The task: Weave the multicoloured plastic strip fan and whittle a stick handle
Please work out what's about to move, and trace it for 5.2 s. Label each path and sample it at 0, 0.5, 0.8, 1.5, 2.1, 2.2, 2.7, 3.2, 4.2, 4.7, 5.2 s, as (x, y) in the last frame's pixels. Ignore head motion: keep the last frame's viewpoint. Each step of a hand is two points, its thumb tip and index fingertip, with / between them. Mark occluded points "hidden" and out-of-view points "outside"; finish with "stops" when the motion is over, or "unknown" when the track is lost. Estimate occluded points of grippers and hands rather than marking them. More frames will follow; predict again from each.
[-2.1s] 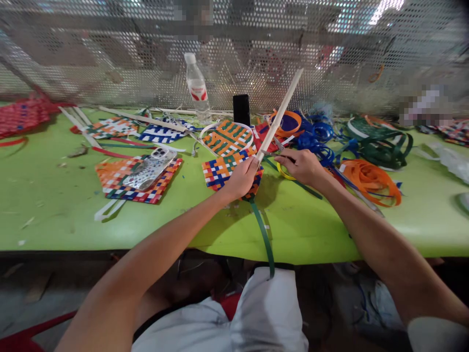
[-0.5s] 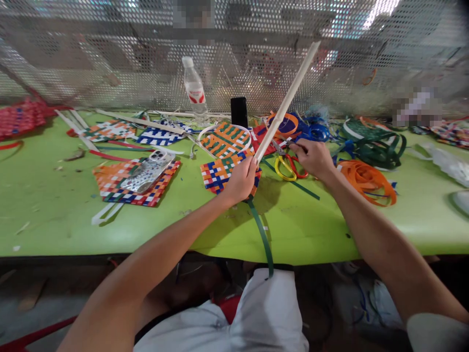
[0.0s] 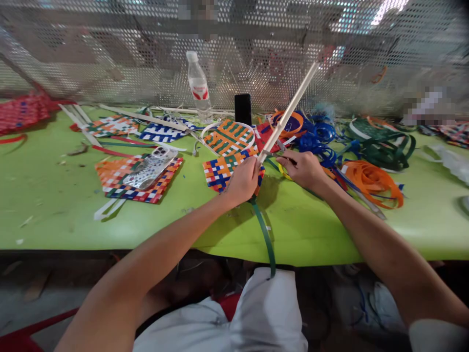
pale bamboo strip bundle: (286, 116) (284, 120) (284, 122) (281, 121) (281, 121) (281, 121) (281, 122) (281, 122) (287, 134) (281, 109) (289, 108)
small dark-handled knife: (284, 158) (286, 157) (292, 150) (288, 154) (288, 155) (288, 155) (287, 155) (286, 157) (287, 151) (295, 144) (285, 154)
right hand: (278, 159)/(281, 166) (282, 156)/(283, 160) (287, 152)/(288, 157) (283, 155)/(283, 160) (281, 156)/(285, 163) (281, 156)/(286, 164) (280, 157)/(287, 165) (279, 158)/(286, 166) (288, 149)/(289, 154) (290, 146)/(291, 156) (280, 157)/(282, 164)

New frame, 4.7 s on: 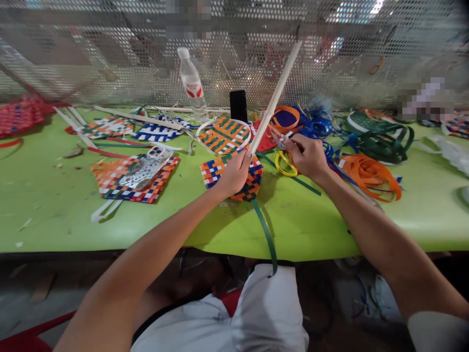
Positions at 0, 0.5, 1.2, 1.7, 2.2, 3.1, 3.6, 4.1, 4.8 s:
pale bamboo strip bundle: (272, 104) (280, 101) (278, 112) (250, 105) (154, 96) (140, 142) stops
pale bamboo strip: hidden hidden hidden hidden hidden (176, 93) (176, 92) (111, 63) (252, 149)
small dark-handled knife: (290, 140) (281, 151) (290, 141) (295, 137) (288, 144) (287, 150) (288, 148) (291, 146) (273, 149)
left hand: (255, 149)/(249, 167) (258, 153)/(251, 167) (256, 155)/(252, 169) (240, 142)/(239, 161) (188, 123)/(201, 136) unknown
right hand: (285, 142)/(287, 152) (275, 153)/(278, 160) (285, 144)/(288, 152) (291, 139)/(296, 151) (287, 145)/(288, 155) (287, 153)/(287, 155) (287, 152)/(288, 153) (288, 148)/(290, 153) (260, 149)/(261, 156)

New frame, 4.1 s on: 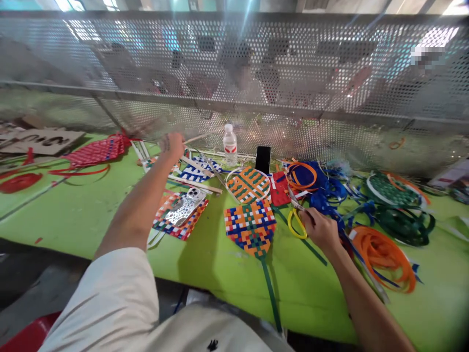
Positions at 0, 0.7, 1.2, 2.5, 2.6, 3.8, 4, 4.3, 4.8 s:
pale bamboo strip: (183, 144) (268, 231) (278, 209) (269, 205) (269, 206) (275, 205) (271, 206) (272, 206) (270, 211)
small dark-handled knife: (303, 211) (287, 221) (290, 214) (283, 223) (286, 221) (274, 232) (275, 228) stops
left hand: (189, 144)/(185, 145) (273, 246)/(267, 247) (263, 236)/(261, 241) (260, 227)/(264, 231) (259, 225)/(265, 230) (263, 234)/(261, 244) (262, 232)/(263, 240) stops
right hand: (301, 214)/(303, 216) (275, 220)/(276, 220) (288, 218)/(285, 213) (281, 227)/(278, 222) (282, 224)/(278, 222) (274, 235)/(270, 230) (276, 232)/(272, 226) (276, 231)/(272, 226) (277, 229)/(275, 222)

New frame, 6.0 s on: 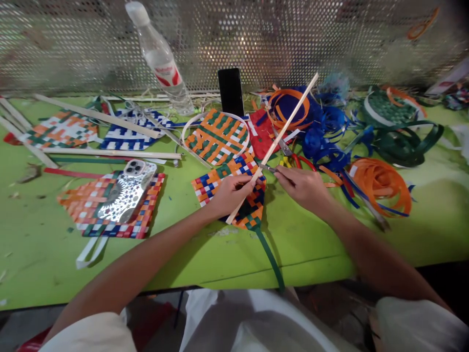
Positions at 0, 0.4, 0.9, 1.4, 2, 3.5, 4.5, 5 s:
pale bamboo strip: (271, 150) (271, 154) (277, 154) (272, 153) (272, 154) (266, 159) (270, 160) (272, 159)
small dark-handled knife: (276, 171) (277, 170) (279, 170) (284, 163) (275, 172) (281, 168) (290, 159) (284, 168)
left hand: (255, 182)/(259, 188) (255, 184)/(250, 197) (256, 188)/(253, 199) (255, 186)/(251, 197) (255, 186)/(251, 197) (253, 187)/(253, 197) stops
right hand: (277, 176)/(273, 171) (276, 176)/(273, 171) (280, 174)/(275, 170) (280, 173)/(276, 170) (276, 177)/(272, 176) (282, 170)/(278, 171) (287, 166)/(283, 165) (285, 170)/(281, 172)

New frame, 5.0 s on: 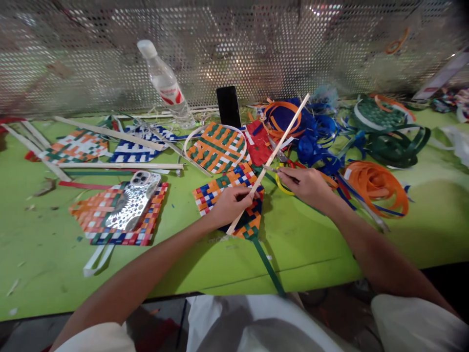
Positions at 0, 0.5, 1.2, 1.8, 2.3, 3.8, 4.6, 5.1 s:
right hand: (281, 175)/(278, 177) (277, 180)/(271, 177) (276, 180)/(270, 178) (276, 181)/(271, 179) (276, 182)/(270, 180) (282, 173)/(278, 171) (278, 178)/(273, 176) (274, 183)/(268, 179)

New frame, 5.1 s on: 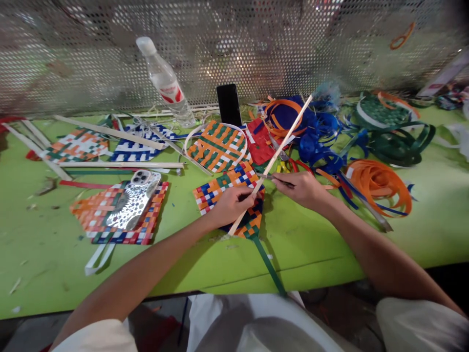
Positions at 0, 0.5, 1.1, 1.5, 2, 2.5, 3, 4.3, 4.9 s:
pale bamboo strip: (270, 165) (238, 156) (251, 149) (256, 147) (259, 149) (260, 151) (261, 150) stops
small dark-handled knife: (276, 179) (289, 166) (288, 165) (285, 168) (279, 172) (277, 174) (276, 175) stops
left hand: (256, 196)/(251, 207) (240, 172)/(242, 181) (245, 180)/(250, 187) (248, 182)/(252, 189) (249, 184)/(254, 191) (250, 184)/(255, 191) stops
right hand: (275, 182)/(269, 179) (289, 169)/(283, 164) (287, 168)/(282, 164) (284, 172)/(280, 169) (280, 176)/(276, 173) (278, 178)/(275, 176) (277, 180)/(272, 177) stops

